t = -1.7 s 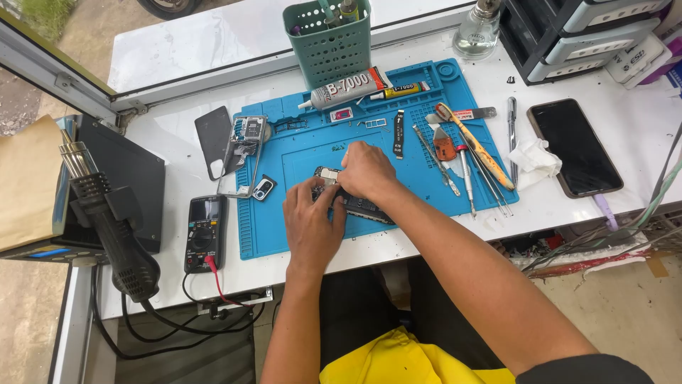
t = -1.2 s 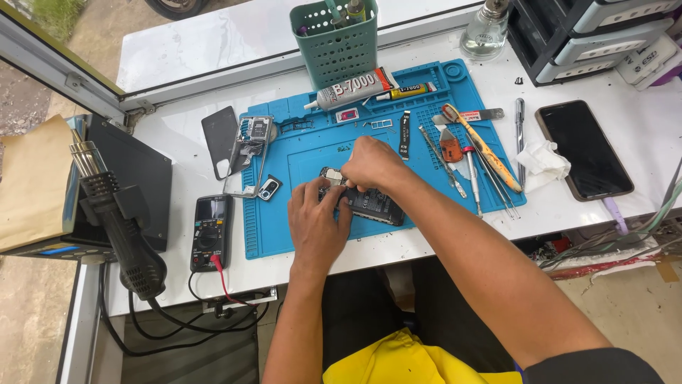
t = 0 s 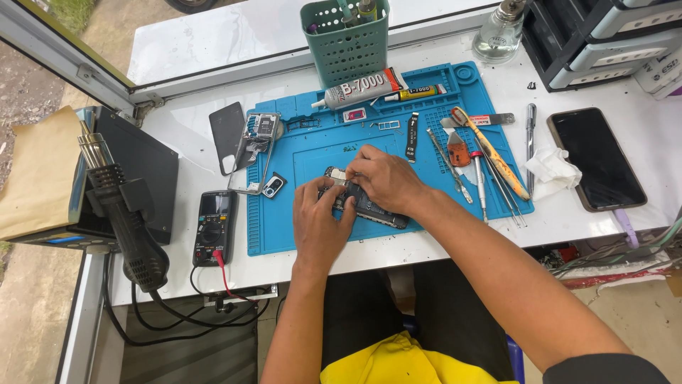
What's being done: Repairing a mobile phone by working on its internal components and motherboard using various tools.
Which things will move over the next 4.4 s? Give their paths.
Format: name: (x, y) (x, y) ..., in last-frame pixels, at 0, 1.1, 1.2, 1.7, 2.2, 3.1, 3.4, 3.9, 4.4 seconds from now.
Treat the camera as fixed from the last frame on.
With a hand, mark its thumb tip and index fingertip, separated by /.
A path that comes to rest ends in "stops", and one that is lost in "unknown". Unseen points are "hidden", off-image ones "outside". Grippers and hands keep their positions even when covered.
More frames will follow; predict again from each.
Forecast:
left hand: (350, 199)/(344, 190) (345, 190)/(344, 191) (344, 190)/(343, 190) (343, 190)/(343, 191) (343, 188)/(343, 191) (342, 187)/(344, 192) (342, 186)/(343, 191) (343, 190)/(346, 194) (348, 191)/(349, 193)
right hand: (354, 176)/(353, 180) (361, 173)/(358, 177) (360, 174)/(357, 177) (359, 176)/(358, 176) (362, 177)/(360, 179) (362, 177)/(360, 178) (361, 178)/(360, 179) (360, 177)/(362, 188) (352, 175)/(364, 189)

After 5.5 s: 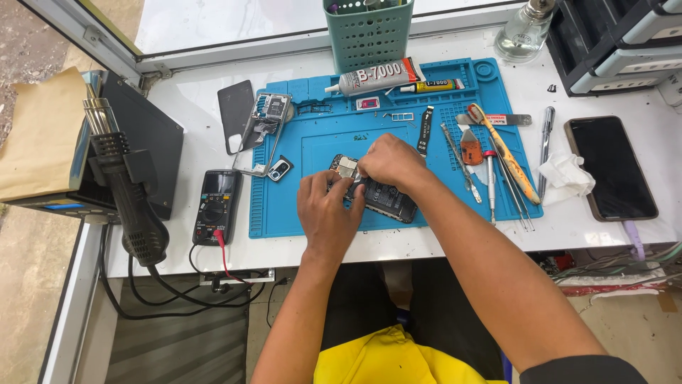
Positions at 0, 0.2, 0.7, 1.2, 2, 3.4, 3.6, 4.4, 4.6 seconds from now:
left hand: (357, 187)/(351, 183) (354, 185)/(352, 181) (339, 158)/(346, 145) (339, 157)/(342, 139) (342, 180)/(345, 148) (341, 174)/(345, 166) (342, 181)/(343, 175) (350, 189)/(353, 176) (350, 188)/(354, 176)
right hand: (364, 173)/(373, 179) (367, 174)/(374, 179) (367, 170)/(371, 149) (370, 157)/(370, 138) (390, 178)/(370, 170) (380, 218)/(366, 177) stops

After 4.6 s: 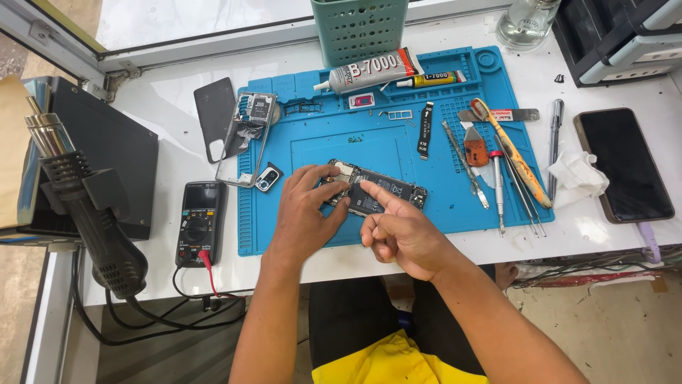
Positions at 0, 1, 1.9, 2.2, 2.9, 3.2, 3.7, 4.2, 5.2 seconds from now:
right hand: (379, 234)/(363, 184) (374, 236)/(362, 185) (373, 237)/(360, 184) (371, 238)/(360, 184) (377, 235)/(362, 188) (388, 231)/(372, 183) (369, 183)/(354, 173) (359, 175)/(359, 183) (365, 177)/(357, 183)

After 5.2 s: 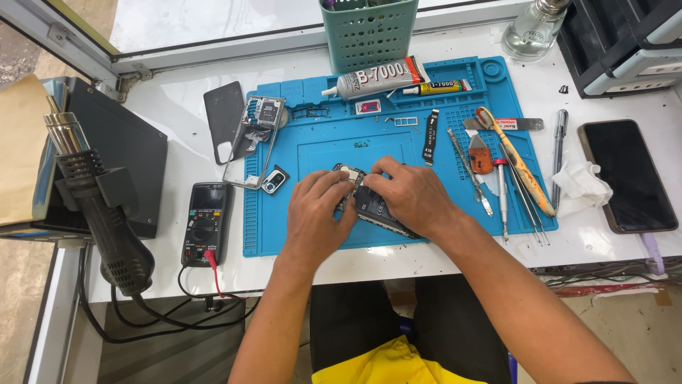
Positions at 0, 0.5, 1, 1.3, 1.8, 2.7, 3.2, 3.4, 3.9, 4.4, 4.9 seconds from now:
left hand: (351, 199)/(354, 185) (349, 195)/(361, 184) (342, 199)/(352, 173) (341, 199)/(351, 172) (343, 200)/(352, 173) (345, 201)/(354, 174) (336, 199)/(342, 196) (338, 203)/(348, 196) (342, 206)/(354, 190) stops

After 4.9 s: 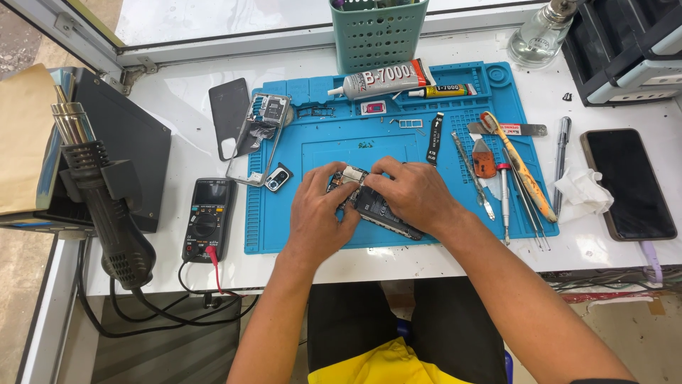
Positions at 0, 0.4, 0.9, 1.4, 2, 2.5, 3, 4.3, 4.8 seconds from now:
right hand: (372, 181)/(366, 185) (373, 181)/(365, 187) (373, 181)/(366, 188) (372, 181)/(365, 188) (370, 182)/(363, 190) (370, 182)/(365, 189) (370, 182)/(365, 189) (377, 181)/(372, 192) (391, 188)/(381, 192)

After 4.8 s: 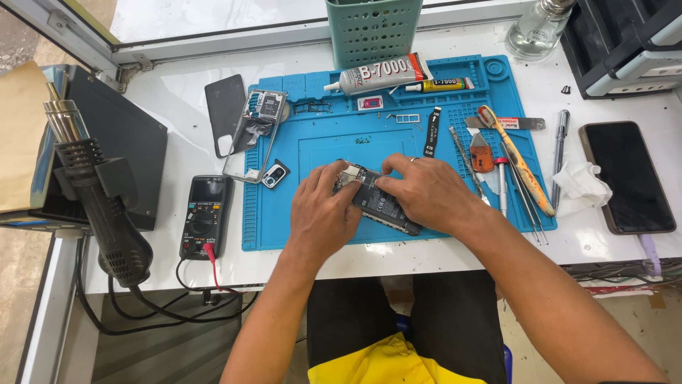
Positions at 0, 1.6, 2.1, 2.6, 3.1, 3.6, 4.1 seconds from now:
left hand: (347, 202)/(358, 187) (342, 197)/(350, 188) (346, 203)/(357, 192) (344, 191)/(350, 182) (343, 172)/(342, 165) (350, 156)/(344, 163) (370, 177)/(370, 176)

